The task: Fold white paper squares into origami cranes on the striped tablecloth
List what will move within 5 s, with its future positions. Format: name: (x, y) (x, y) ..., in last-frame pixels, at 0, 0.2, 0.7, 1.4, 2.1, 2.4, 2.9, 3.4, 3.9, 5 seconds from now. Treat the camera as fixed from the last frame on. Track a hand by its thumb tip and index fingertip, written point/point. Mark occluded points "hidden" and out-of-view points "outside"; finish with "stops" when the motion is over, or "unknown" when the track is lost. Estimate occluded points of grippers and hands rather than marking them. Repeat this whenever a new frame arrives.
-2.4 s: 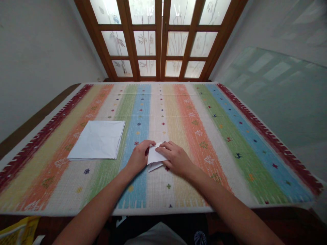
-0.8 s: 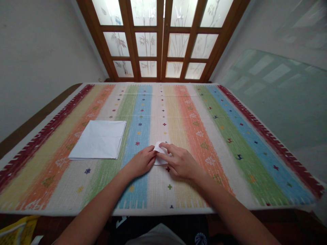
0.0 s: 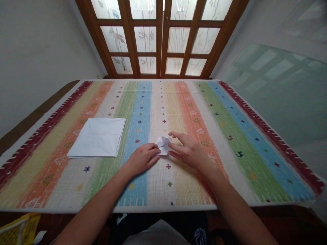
left hand: (159, 156)/(162, 154) (159, 155)/(163, 153) (159, 155)/(164, 153) (157, 155)/(161, 151) (156, 153)/(159, 153) (154, 152)/(159, 154) (152, 153)/(154, 147) (155, 150)/(160, 148) (157, 147)/(160, 137) (153, 152)/(157, 146)
right hand: (169, 150)/(168, 147) (166, 150)/(166, 146) (170, 148)/(165, 148) (166, 146)/(161, 136) (167, 146)/(159, 137) (168, 148)/(159, 138) (167, 150)/(159, 146) (164, 149)/(159, 149) (166, 151)/(159, 146) (164, 151)/(161, 151)

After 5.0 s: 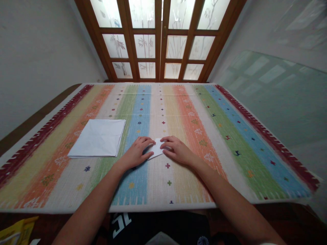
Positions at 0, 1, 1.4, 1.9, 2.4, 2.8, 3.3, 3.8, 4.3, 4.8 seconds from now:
partly folded white origami paper: (157, 148) (157, 148) (157, 148) (157, 148) (158, 148) (159, 148) (163, 143) (156, 142) (159, 146) (158, 152)
left hand: (152, 152)/(156, 146) (153, 161)/(152, 157) (152, 156)/(151, 154) (151, 156)/(149, 157) (150, 158)/(153, 153) (151, 156)/(153, 153) (155, 153)/(159, 148) (158, 151)/(154, 138) (154, 144)/(157, 145) (154, 158)/(156, 151)
right hand: (163, 150)/(161, 151) (163, 150)/(161, 151) (164, 150)/(161, 151) (163, 150)/(161, 151) (164, 151)/(161, 145) (164, 151)/(161, 145) (165, 146)/(165, 133) (163, 149)/(159, 137) (167, 148)/(162, 144) (164, 152)/(160, 151)

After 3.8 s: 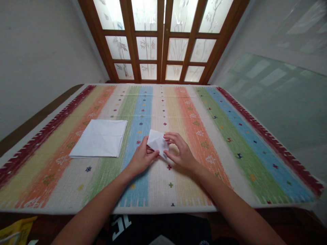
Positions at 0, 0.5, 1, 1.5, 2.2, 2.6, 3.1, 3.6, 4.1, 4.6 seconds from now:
partly folded white origami paper: (158, 143) (161, 147) (160, 153) (160, 151) (161, 151) stops
left hand: (160, 152)/(156, 139) (156, 145)/(158, 147) (156, 160)/(158, 152) (156, 162)/(159, 148) (156, 156)/(158, 147) (156, 156)/(155, 153) (156, 155)/(156, 154) (156, 154)/(156, 153) (159, 161)/(159, 142) (164, 167)/(160, 143)
right hand: (165, 151)/(161, 139) (168, 149)/(163, 145) (165, 154)/(161, 152) (167, 160)/(164, 150) (168, 152)/(167, 145) (171, 149)/(169, 148) (170, 148)/(170, 149) (169, 151)/(169, 151) (173, 147)/(170, 144) (170, 148)/(167, 142)

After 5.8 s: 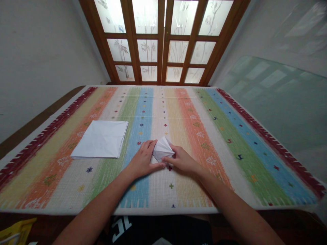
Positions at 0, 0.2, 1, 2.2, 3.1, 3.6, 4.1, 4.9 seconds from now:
partly folded white origami paper: (162, 150) (161, 150) (162, 148) (162, 148) (165, 160) (163, 159) stops
left hand: (165, 164)/(160, 141) (165, 164)/(160, 142) (161, 156)/(158, 141) (154, 156)/(158, 139) (155, 160)/(163, 148) (155, 160)/(162, 147) (155, 159)/(163, 144) (163, 165)/(167, 145)
right hand: (160, 161)/(161, 157) (161, 159)/(159, 156) (164, 160)/(162, 160) (166, 147)/(164, 146) (170, 152)/(168, 152) (168, 154)/(170, 157) (166, 159)/(160, 150) (166, 151)/(168, 149)

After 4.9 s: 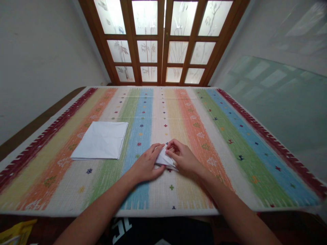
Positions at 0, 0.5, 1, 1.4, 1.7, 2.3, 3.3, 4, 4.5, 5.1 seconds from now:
left hand: (163, 166)/(167, 146) (164, 165)/(167, 151) (162, 168)/(162, 152) (162, 166)/(164, 149) (166, 171)/(165, 149) (159, 154)/(160, 155) (159, 157)/(162, 156) (163, 162)/(163, 159) (162, 160)/(161, 156) (163, 158)/(159, 148)
right hand: (166, 152)/(168, 150) (170, 156)/(167, 149) (167, 158)/(169, 155) (168, 159)/(168, 158) (167, 157)/(169, 157) (173, 142)/(167, 149) (169, 152)/(167, 151) (170, 158)/(169, 148) (170, 155)/(169, 145) (168, 153)/(171, 145)

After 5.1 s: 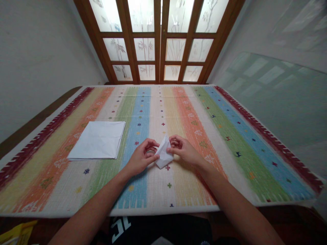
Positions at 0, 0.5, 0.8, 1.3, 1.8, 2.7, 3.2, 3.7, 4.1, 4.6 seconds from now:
partly folded white origami paper: (163, 154) (163, 155) (162, 154) (162, 158) (160, 160) (161, 159) (161, 159) (162, 155) (160, 149) (157, 150)
left hand: (160, 157)/(157, 147) (160, 153)/(158, 151) (160, 154)/(158, 152) (158, 152)/(157, 151) (159, 153)/(159, 149) (161, 162)/(163, 156) (161, 164)/(163, 154) (160, 159)/(161, 154) (154, 152)/(157, 149) (156, 155)/(158, 149)
right hand: (166, 151)/(169, 144) (165, 151)/(167, 146) (164, 151)/(167, 147) (163, 151)/(167, 146) (165, 147)/(165, 144) (170, 147)/(173, 149) (168, 151)/(168, 143) (169, 144)/(171, 143) (170, 146)/(171, 147) (161, 158)/(153, 153)

